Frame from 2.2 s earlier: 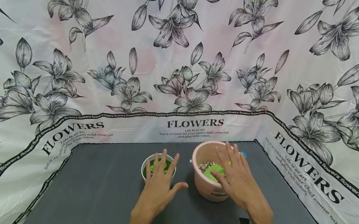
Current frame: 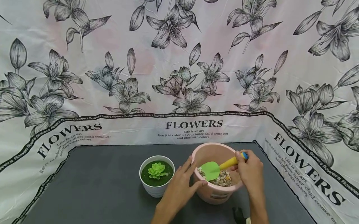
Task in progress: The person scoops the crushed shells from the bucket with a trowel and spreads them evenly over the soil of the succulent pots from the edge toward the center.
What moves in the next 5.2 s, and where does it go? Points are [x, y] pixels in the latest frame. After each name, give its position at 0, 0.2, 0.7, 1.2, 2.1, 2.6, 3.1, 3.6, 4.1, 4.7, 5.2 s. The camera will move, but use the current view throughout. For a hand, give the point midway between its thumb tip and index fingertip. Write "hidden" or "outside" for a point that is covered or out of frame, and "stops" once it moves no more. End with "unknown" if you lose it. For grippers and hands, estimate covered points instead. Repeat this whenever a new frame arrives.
green trowel with yellow and blue handle: [222, 167] [224, 166] [232, 163] [233, 160] [191, 160] [172, 166] [165, 168] [161, 169] [161, 169] [198, 153] [234, 157]
white pot with green succulent: [157, 175] [157, 175] [157, 175] [157, 175] [157, 175] [156, 177] [157, 179] [156, 182] [157, 183] [157, 185] [157, 187]
left hand: [204, 170] [204, 169] [203, 169] [199, 167] [150, 168] [152, 175] [154, 176] [152, 181] [151, 187] [156, 174] [193, 165]
right hand: [240, 152] [246, 151] [258, 150] [261, 146] [216, 144] [191, 150] [180, 153] [175, 154] [176, 155] [221, 143] [245, 147]

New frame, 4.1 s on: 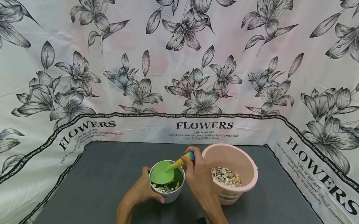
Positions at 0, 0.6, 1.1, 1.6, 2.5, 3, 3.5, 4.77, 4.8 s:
green trowel with yellow and blue handle: [173, 166] [209, 153] [244, 158] [239, 164] [230, 168] [234, 165] [238, 163] [213, 163] [211, 163]
left hand: [162, 184] [167, 172] [203, 164] [216, 171] [216, 172] [215, 171] [213, 171] [176, 173] [175, 173]
right hand: [187, 153] [232, 144] [256, 149] [244, 155] [246, 154] [256, 151] [264, 152] [238, 149] [237, 149]

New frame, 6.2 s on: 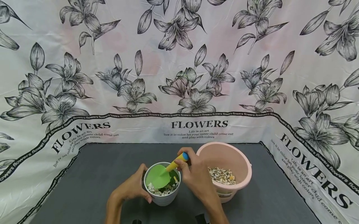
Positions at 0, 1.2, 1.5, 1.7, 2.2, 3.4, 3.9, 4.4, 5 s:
green trowel with yellow and blue handle: [167, 170] [236, 149] [235, 158] [229, 163] [228, 164] [232, 162] [237, 159] [222, 159] [188, 168]
left hand: [157, 185] [163, 166] [191, 160] [206, 166] [209, 174] [207, 172] [204, 169] [180, 170] [157, 178]
right hand: [179, 157] [251, 142] [238, 152] [233, 157] [239, 152] [258, 151] [265, 147] [248, 145] [210, 150]

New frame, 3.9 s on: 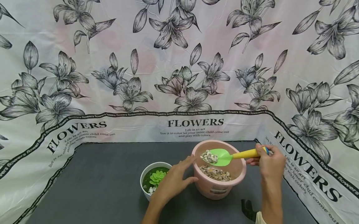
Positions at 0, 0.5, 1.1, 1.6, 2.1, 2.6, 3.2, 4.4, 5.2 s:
green trowel with yellow and blue handle: [232, 156] [217, 156] [184, 165] [170, 169] [163, 169] [167, 165] [225, 148] [222, 163] [222, 162]
left hand: [200, 167] [176, 168] [154, 176] [154, 174] [154, 182] [153, 184] [160, 168] [205, 167] [204, 167]
right hand: [259, 144] [242, 142] [205, 147] [185, 153] [176, 157] [183, 155] [242, 142] [230, 156] [245, 152]

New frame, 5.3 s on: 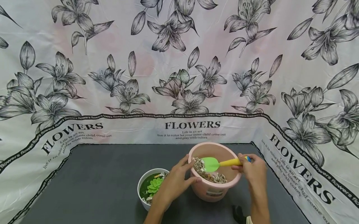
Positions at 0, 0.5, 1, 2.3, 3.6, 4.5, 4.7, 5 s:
green trowel with yellow and blue handle: [220, 164] [226, 162] [226, 161] [168, 182] [216, 150] [220, 168] [218, 165] [215, 165]
left hand: [201, 169] [199, 168] [193, 167] [151, 182] [153, 187] [202, 173] stops
right hand: [242, 154] [252, 153] [252, 151] [184, 167] [229, 147] [227, 161] [225, 157] [227, 154]

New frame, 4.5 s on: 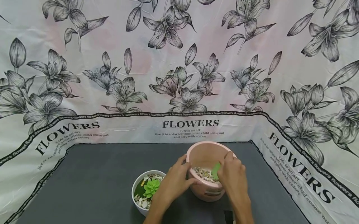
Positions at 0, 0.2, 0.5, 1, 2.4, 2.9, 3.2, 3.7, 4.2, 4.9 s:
green trowel with yellow and blue handle: [219, 168] [216, 165] [213, 165] [218, 163] [203, 165] [174, 179] [163, 183] [154, 179] [166, 168] [226, 163]
left hand: [200, 173] [200, 173] [199, 172] [198, 172] [165, 167] [147, 180] [148, 187] [146, 189] [145, 193] [184, 167]
right hand: [226, 161] [224, 157] [225, 154] [241, 153] [229, 152] [196, 160] [178, 166] [163, 171] [185, 161] [230, 156]

